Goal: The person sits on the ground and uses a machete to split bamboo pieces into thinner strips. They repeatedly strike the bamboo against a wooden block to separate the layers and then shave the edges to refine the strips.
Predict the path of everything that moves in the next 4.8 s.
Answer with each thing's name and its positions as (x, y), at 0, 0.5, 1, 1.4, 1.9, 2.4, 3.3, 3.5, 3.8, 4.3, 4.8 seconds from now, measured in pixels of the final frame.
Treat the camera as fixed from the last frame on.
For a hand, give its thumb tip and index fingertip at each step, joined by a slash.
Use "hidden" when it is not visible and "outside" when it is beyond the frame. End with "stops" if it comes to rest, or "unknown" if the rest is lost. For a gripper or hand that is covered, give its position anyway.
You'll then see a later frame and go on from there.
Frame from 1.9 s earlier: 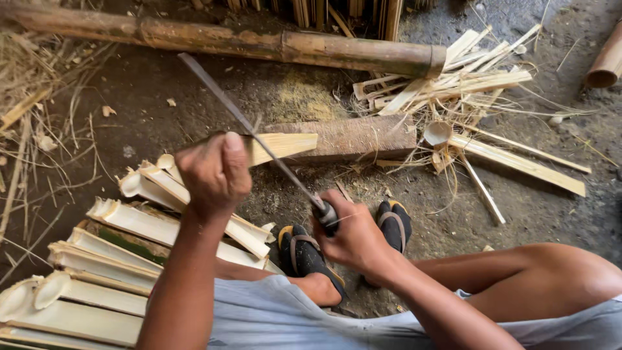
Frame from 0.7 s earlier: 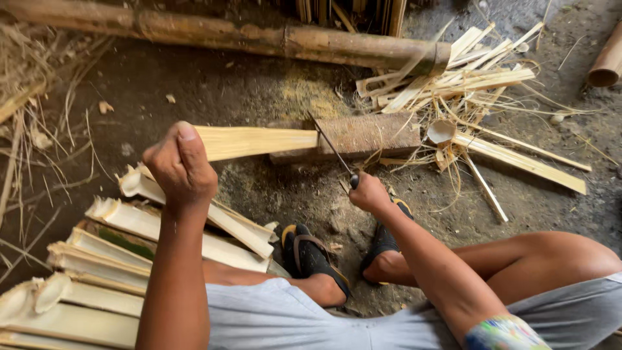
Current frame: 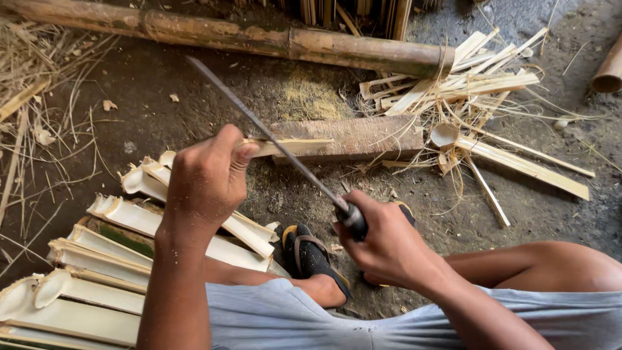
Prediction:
machete with dark handle and blue end: (290, 157) (320, 146) (340, 156) (308, 143) (334, 158) (320, 148) (311, 140) (340, 152) (342, 149) (384, 154) (353, 152)
flat pale bamboo slat: (272, 147) (250, 129) (270, 115) (273, 120) (251, 100) (246, 105) (234, 93) (242, 89) (247, 85) (292, 145) (242, 96)
left hand: (256, 137)/(241, 146) (210, 114)/(198, 124) (228, 83)/(241, 79) (260, 108)/(245, 108) (218, 75)/(214, 80) (216, 77)/(213, 88) (178, 56)/(186, 72) (181, 53)/(188, 67) (177, 60)/(197, 72) (299, 132)/(302, 123) (244, 73)/(247, 81)
right hand: (342, 223)/(351, 214) (353, 191)/(359, 186) (356, 200)/(361, 195) (328, 205)/(340, 199) (352, 198)/(353, 194) (344, 194)/(348, 189) (339, 184)/(343, 179) (349, 192)/(350, 187) (351, 193)/(354, 190) (368, 185)/(373, 187) (355, 188)/(363, 183)

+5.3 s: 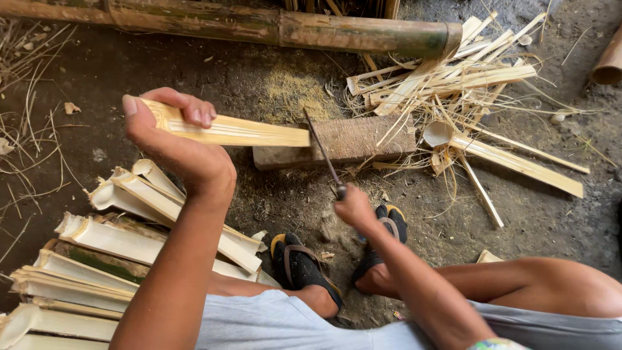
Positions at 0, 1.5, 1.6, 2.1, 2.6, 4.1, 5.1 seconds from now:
machete with dark handle and blue end: (328, 160) (333, 174) (339, 174) (336, 167) (339, 166) (337, 174) (324, 163)
flat pale bamboo slat: (225, 130) (220, 140) (228, 141) (230, 143) (243, 137) (246, 115) (231, 107)
left hand: (125, 107)/(176, 108) (117, 109)/(167, 104) (126, 113)/(181, 110) (124, 109)/(192, 125) (150, 91)/(211, 121) (232, 79)/(205, 67) (198, 63)/(132, 71)
right hand: (335, 202)/(338, 187) (341, 217)/(347, 208) (350, 210)/(359, 201) (347, 203)/(349, 194) (351, 207)/(352, 205) (349, 209)/(351, 203) (333, 204)/(335, 198)

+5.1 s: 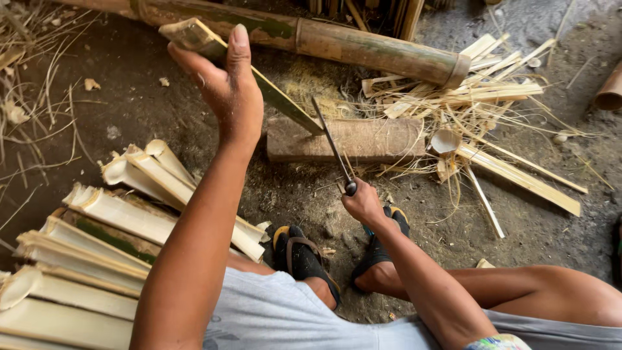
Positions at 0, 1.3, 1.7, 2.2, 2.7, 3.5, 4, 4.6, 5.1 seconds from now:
machete with dark handle and blue end: (336, 154) (336, 142) (336, 142) (336, 142) (336, 142) (336, 142) (343, 160) (398, 143) (394, 191)
flat pale bamboo slat: (260, 84) (307, 90) (502, 188) (477, 334) hidden hidden hidden hidden hidden
wide green-backed bamboo piece: (115, 239) (115, 239) hidden hidden hidden (103, 305) (233, 194) (336, 238) (380, 285)
left hand: (237, 35)/(168, 37) (334, 91)/(341, 96) (498, 202)/(499, 211) (497, 258)/(488, 259) (384, 204)/(379, 208) (215, 258)/(218, 260) (293, 154)/(271, 138) (353, 185)/(337, 163) (373, 197)/(359, 187)
right hand: (341, 194)/(344, 188) (382, 139)/(386, 91) (510, 269)/(534, 241) outside (435, 264)/(434, 251) (230, 255)/(225, 247) (347, 194)/(355, 164) (404, 225)/(408, 184) (407, 304)/(407, 275)

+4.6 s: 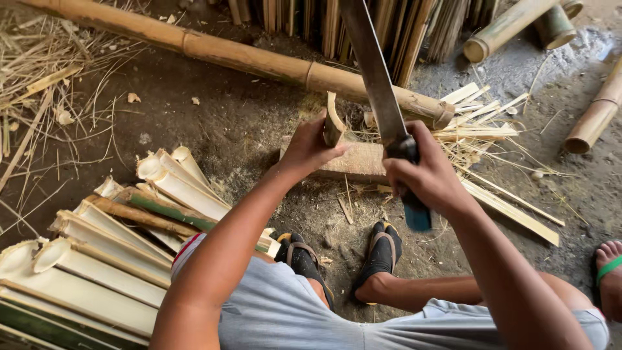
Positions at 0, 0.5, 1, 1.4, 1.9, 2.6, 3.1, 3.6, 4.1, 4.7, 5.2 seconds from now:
machete with dark handle and blue end: (387, 112) (378, 128) (381, 130) (370, 125) (369, 124) (383, 115) (383, 91) (358, 91) (336, 131) (334, 161) (327, 171)
wide green-backed bamboo piece: (333, 124) (357, 148) (358, 146) (354, 136) (354, 136) (364, 125) (351, 107) (349, 76) (335, 62) (385, 78) (335, 49)
left hand: (351, 149)/(339, 130) (366, 159)/(355, 147) (361, 156)/(353, 143) (365, 146)/(350, 140) (356, 145)/(349, 138) (356, 146)/(347, 129) outside/(313, 12) (327, 2)/(317, 26) (323, 61)/(314, 77) (318, 101)/(313, 118) (345, 73)/(329, 39)
right hand: (387, 167)/(393, 141) (384, 205)/(385, 185) (383, 204)/(385, 188) (375, 185)/(396, 173) (380, 186)/(397, 176) (390, 170)/(415, 157) (388, 151)/(404, 139) (382, 151)/(390, 135) (359, 163)/(363, 160) (349, 183)/(354, 182) (329, 189)/(337, 182)

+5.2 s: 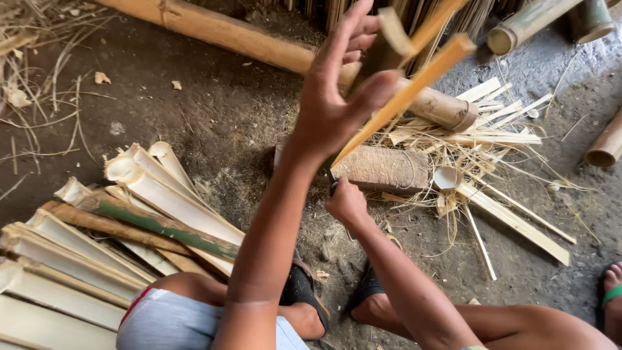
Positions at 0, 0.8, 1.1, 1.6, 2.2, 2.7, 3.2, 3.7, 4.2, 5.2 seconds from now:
machete with dark handle and blue end: (329, 175) (344, 110) (325, 170) (336, 176) (335, 180) (361, 176) (434, 185) (344, 178) (292, 154) (350, 176)
wide green-backed bamboo piece: (374, 68) (275, 86) (286, 101) (304, 95) (295, 98) (293, 112) (303, 117) (296, 156) (306, 153) (277, 134)
thin tan bamboo strip: (403, 100) (458, 164) (431, 179) (376, 232) (415, 216) (430, 238) stops
long thin yellowish bamboo strip: (432, 24) (435, 73) (404, 88) (398, 89) (425, 81) (410, 87) (375, 129) stops
left hand: (375, 90)/(354, 34) (269, 41)/(274, 57) (293, 42)/(292, 62) (315, 39)/(317, 55) (303, 44)/(306, 53) (280, 35)/(284, 53) (284, 40)/(299, 39) (261, 112)/(270, 120) (247, 112)/(255, 124) (203, 84)/(216, 105)
right hand: (332, 198)/(340, 190) (338, 170)/(351, 167) (328, 195)/(334, 191) (331, 193)/(336, 189) (337, 200)/(343, 196) (362, 208)/(365, 205) (426, 206)/(433, 212) (352, 238)/(363, 232) (331, 234)/(339, 217) (354, 221)/(358, 212)

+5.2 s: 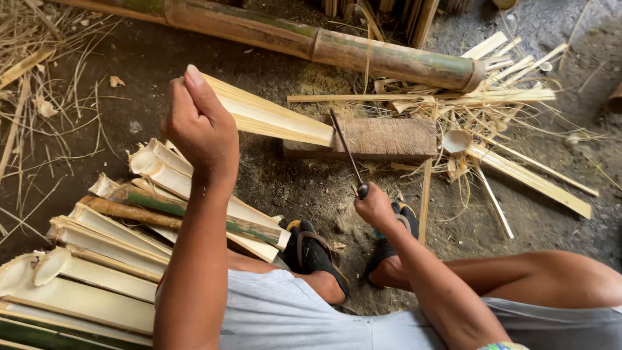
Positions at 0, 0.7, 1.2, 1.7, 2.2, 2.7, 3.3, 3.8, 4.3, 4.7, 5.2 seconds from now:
machete with dark handle and blue end: (350, 157) (311, 150) (313, 148) (342, 140) (350, 166) (310, 134) (301, 130) (343, 164) (343, 164) (301, 131) (327, 144)
wide green-backed bamboo piece: (264, 115) (284, 141) (267, 132) (264, 119) (253, 111) (277, 102) (272, 93) (261, 94) (269, 99) (269, 114) (257, 97)
left hand: (194, 77)/(208, 95) (246, 123)/(247, 128) (211, 111)/(221, 114) (210, 97)/(221, 101) (186, 66)/(199, 46) (250, 75)/(244, 67) (236, 62)/(230, 57) (221, 48)/(223, 49) (236, 47)/(230, 54) (243, 77)/(228, 79) (212, 44)/(202, 52)
right hand: (358, 200)/(362, 191) (353, 218)/(361, 205) (342, 211)/(348, 204) (362, 191)/(369, 185) (357, 206)/(363, 201) (343, 193)/(344, 212) (342, 201)/(345, 209) (353, 195)/(358, 205) (356, 188)/(359, 206) (327, 195)/(331, 208) (336, 175)/(343, 194)

